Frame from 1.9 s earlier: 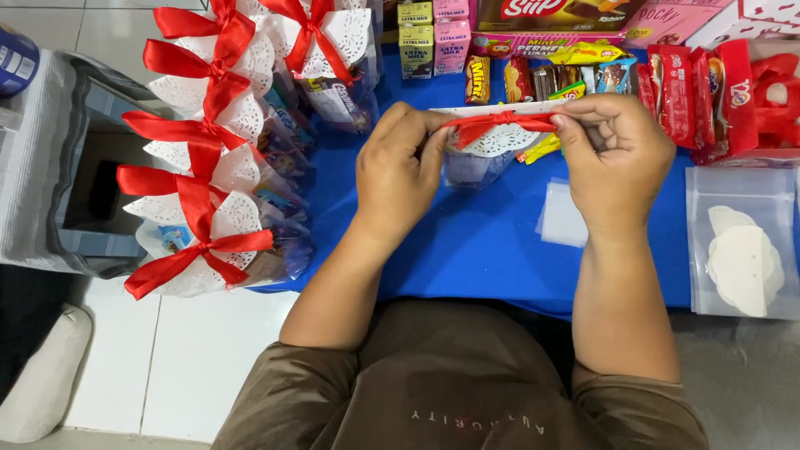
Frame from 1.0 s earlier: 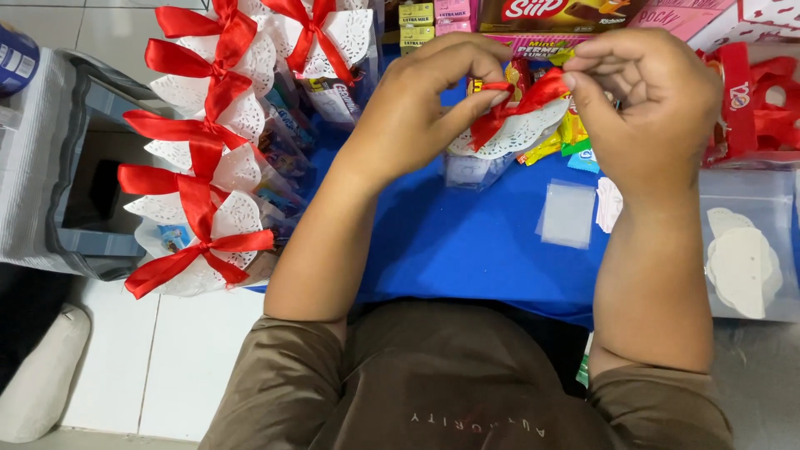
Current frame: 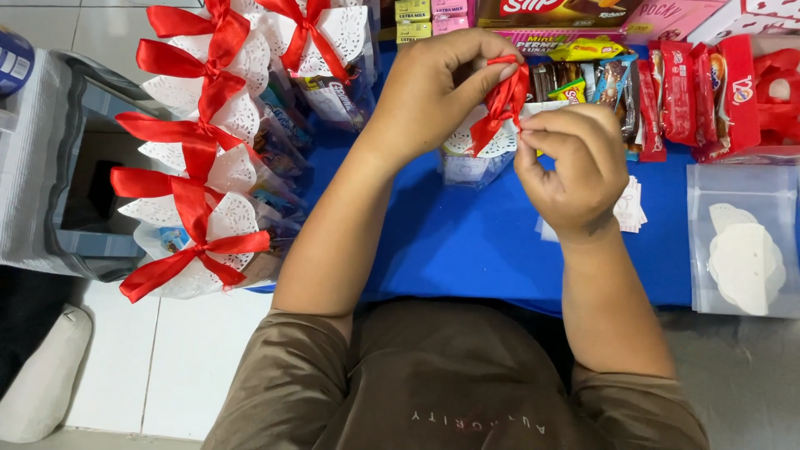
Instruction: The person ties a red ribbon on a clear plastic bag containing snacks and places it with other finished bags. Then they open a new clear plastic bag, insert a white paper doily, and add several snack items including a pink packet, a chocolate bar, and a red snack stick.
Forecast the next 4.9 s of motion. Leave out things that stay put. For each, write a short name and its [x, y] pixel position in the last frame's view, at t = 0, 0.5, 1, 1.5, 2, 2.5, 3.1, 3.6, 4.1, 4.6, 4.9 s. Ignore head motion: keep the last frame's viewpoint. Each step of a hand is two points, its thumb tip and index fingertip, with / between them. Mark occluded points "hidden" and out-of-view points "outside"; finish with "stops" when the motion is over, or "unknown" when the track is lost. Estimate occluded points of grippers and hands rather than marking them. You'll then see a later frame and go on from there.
left hand: [510, 68]/[512, 72] [502, 67]/[523, 58] [510, 75]/[523, 62] [503, 72]/[522, 61] [507, 76]/[526, 65] [503, 77]/[523, 67] [501, 82]/[522, 72] [495, 85]/[519, 67] [501, 86]/[521, 66] [460, 118]/[480, 88] [466, 111]/[483, 98]
right hand: [526, 121]/[528, 135] [557, 131]/[551, 135] [510, 152]/[548, 110] [500, 141]/[486, 148] [488, 172]/[492, 155] [524, 132]/[523, 135] [510, 142]/[510, 149] [511, 147]/[510, 152] [508, 150]/[507, 154] [542, 117]/[542, 87] [530, 106]/[541, 109]

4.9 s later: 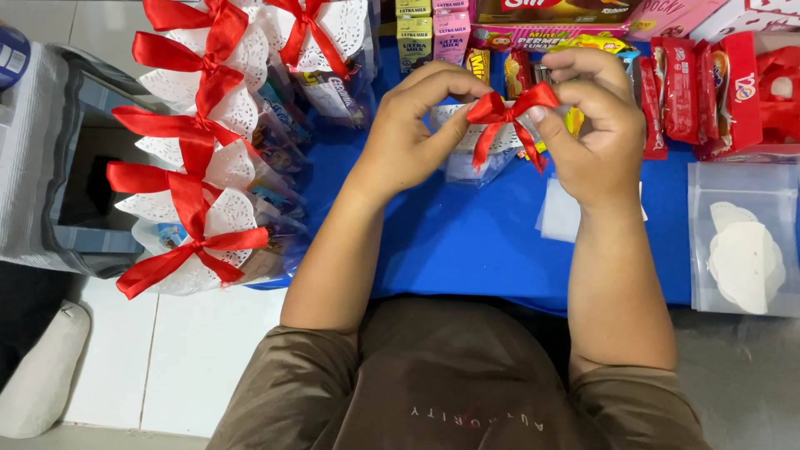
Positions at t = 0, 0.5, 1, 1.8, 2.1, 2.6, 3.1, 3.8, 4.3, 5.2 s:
left hand: [468, 106]/[486, 94] [478, 99]/[476, 96] [495, 109]/[516, 88] [500, 109]/[483, 78] [492, 113]/[473, 89] [485, 113]/[476, 103] [458, 121]/[461, 125] [470, 102]/[470, 80] [466, 93]/[462, 88] [445, 116]/[444, 146]
right hand: [533, 102]/[544, 106] [541, 99]/[533, 97] [532, 95]/[537, 93] [525, 99]/[533, 94] [526, 104]/[536, 101] [535, 109]/[538, 105] [542, 108]/[550, 129] [550, 98]/[570, 85] [545, 98]/[556, 75] [509, 134]/[508, 142]

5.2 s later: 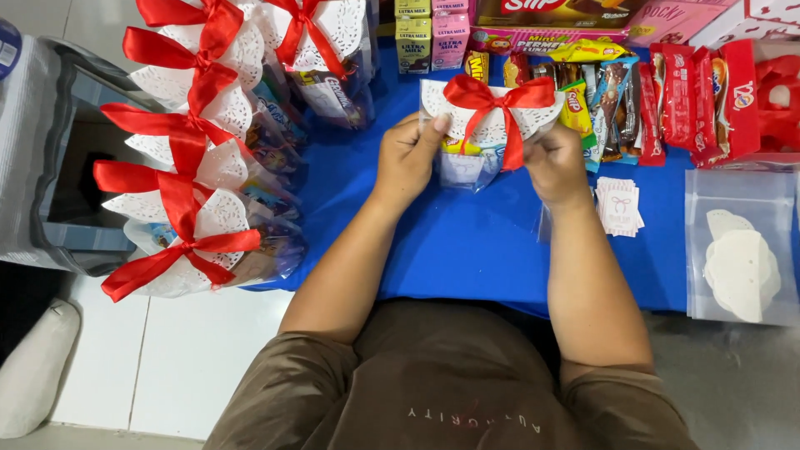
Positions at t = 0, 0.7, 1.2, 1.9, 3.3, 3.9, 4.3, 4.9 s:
snack bag with white doily and red bow: [485, 131] [479, 127] [383, 109] [312, 105] [328, 108] stops
left hand: [446, 119]/[444, 150] [412, 277]/[437, 279] [320, 334]/[329, 338] [321, 329]/[334, 334] unknown
right hand: [510, 139]/[509, 147] [468, 167]/[489, 145] [401, 152]/[414, 119] [344, 145]/[357, 115] unknown

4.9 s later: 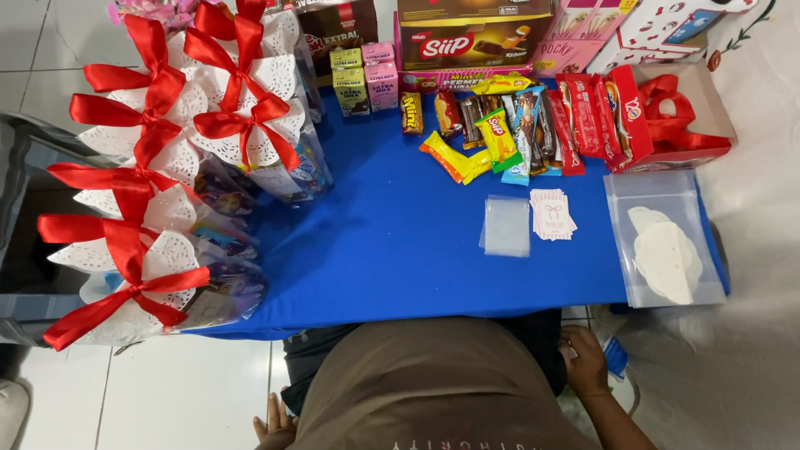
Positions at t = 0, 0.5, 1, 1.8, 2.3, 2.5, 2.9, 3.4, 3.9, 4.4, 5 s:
clear plastic zip pouch: [662, 240] [662, 240] [662, 240] [652, 240] [502, 154] [447, 129] [388, 144] [434, 132] [415, 137] [425, 135] [417, 149]
folded white paper doily: [664, 262] [664, 262] [664, 262] [654, 261] [541, 148] [475, 117] [364, 148] [412, 128] [396, 139] [411, 133] [402, 142]
left hand: [308, 431]/[302, 411] [306, 399]/[294, 381] [297, 434]/[294, 416] [378, 357]/[372, 362] [403, 174]/[428, 173] [399, 170]/[404, 167] [439, 196]/[431, 197] [446, 190]/[434, 192] [437, 186]/[427, 197] [429, 189]/[423, 200] [420, 194]/[412, 212]
right hand: [565, 341]/[557, 335] [609, 283]/[606, 266] [615, 248]/[643, 224] [683, 249]/[678, 224] [519, 180]/[504, 184] [498, 148]/[459, 144] [427, 211]/[425, 165] [450, 176]/[430, 160] [442, 176]/[429, 165] [438, 176]/[428, 169] [437, 189]/[446, 209]

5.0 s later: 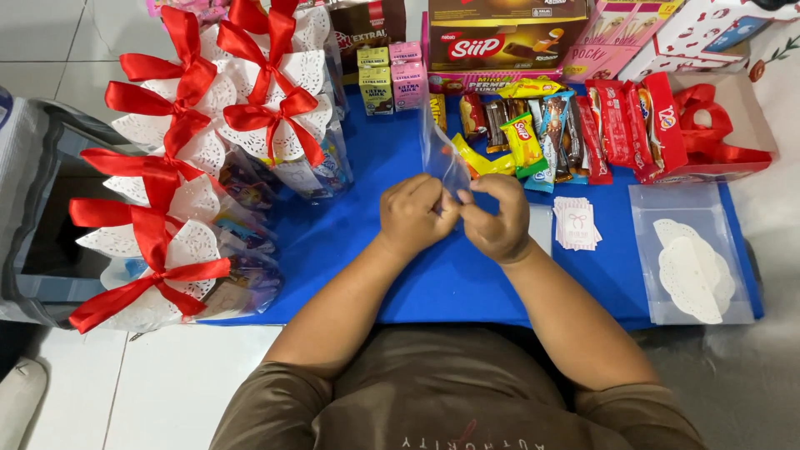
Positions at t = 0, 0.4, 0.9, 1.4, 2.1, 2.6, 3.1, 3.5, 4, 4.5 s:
clear plastic zip pouch: [442, 144] [420, 122] [412, 120] [412, 111] [440, 111] [473, 125] [483, 142] [486, 150] [484, 148] [492, 153]
folded white paper doily: [429, 135] [396, 116] [387, 118] [384, 108] [413, 112] [439, 135] [453, 154] [456, 155] [453, 155] [463, 153]
left hand: [443, 190]/[433, 207] [464, 184]/[448, 203] [457, 175]/[447, 189] [461, 178]/[449, 188] [467, 188]/[463, 173] [414, 147]/[389, 116] [411, 143]/[388, 137] [417, 149]/[400, 140] [411, 145]/[392, 145] [415, 147]/[415, 149]
right hand: [461, 186]/[469, 206] [484, 181]/[468, 166] [466, 186]/[460, 154] [477, 191]/[451, 151] [481, 182]/[482, 126] [519, 154]/[522, 110] [538, 148]/[522, 119] [547, 144]/[519, 127] [543, 144]/[519, 126] [556, 150]/[526, 135]

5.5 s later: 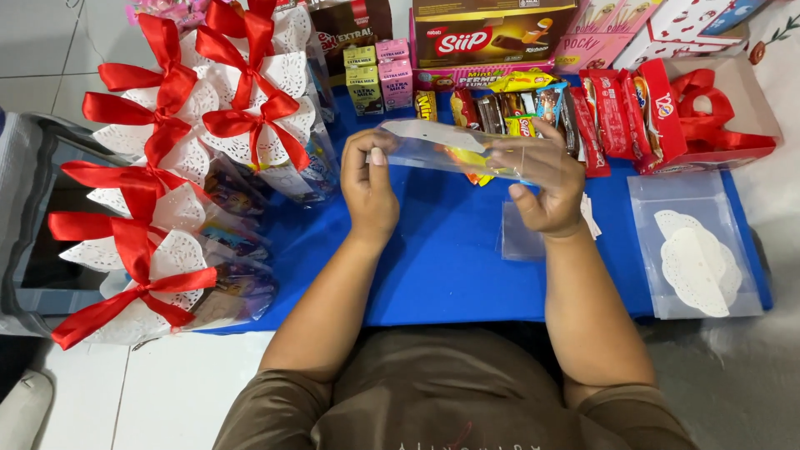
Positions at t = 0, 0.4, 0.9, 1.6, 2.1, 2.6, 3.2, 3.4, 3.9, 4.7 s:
clear plastic zip pouch: [469, 153] [470, 154] [471, 153] [474, 155] [471, 156] [467, 152] [460, 126] [458, 140] [469, 146] [455, 135]
folded white paper doily: [431, 134] [441, 143] [447, 152] [442, 151] [437, 156] [445, 149] [599, 93] [570, 104] [481, 156] [481, 156]
left hand: [374, 149]/[390, 147] [385, 150]/[396, 153] [387, 152]/[393, 159] [390, 151]/[391, 153] [382, 150]/[392, 147] [379, 149]/[387, 149] [371, 152]/[372, 146] [366, 157]/[366, 149] [371, 150]/[372, 149] [378, 144]/[379, 146]
right hand: [513, 189]/[492, 161] [520, 166]/[500, 148] [518, 164]/[502, 166] [517, 158]/[506, 172] [509, 177]/[484, 160] [520, 165]/[495, 149] [631, 109]/[635, 105] [611, 113]/[619, 110] [520, 132]/[522, 128] [529, 132]/[547, 120]

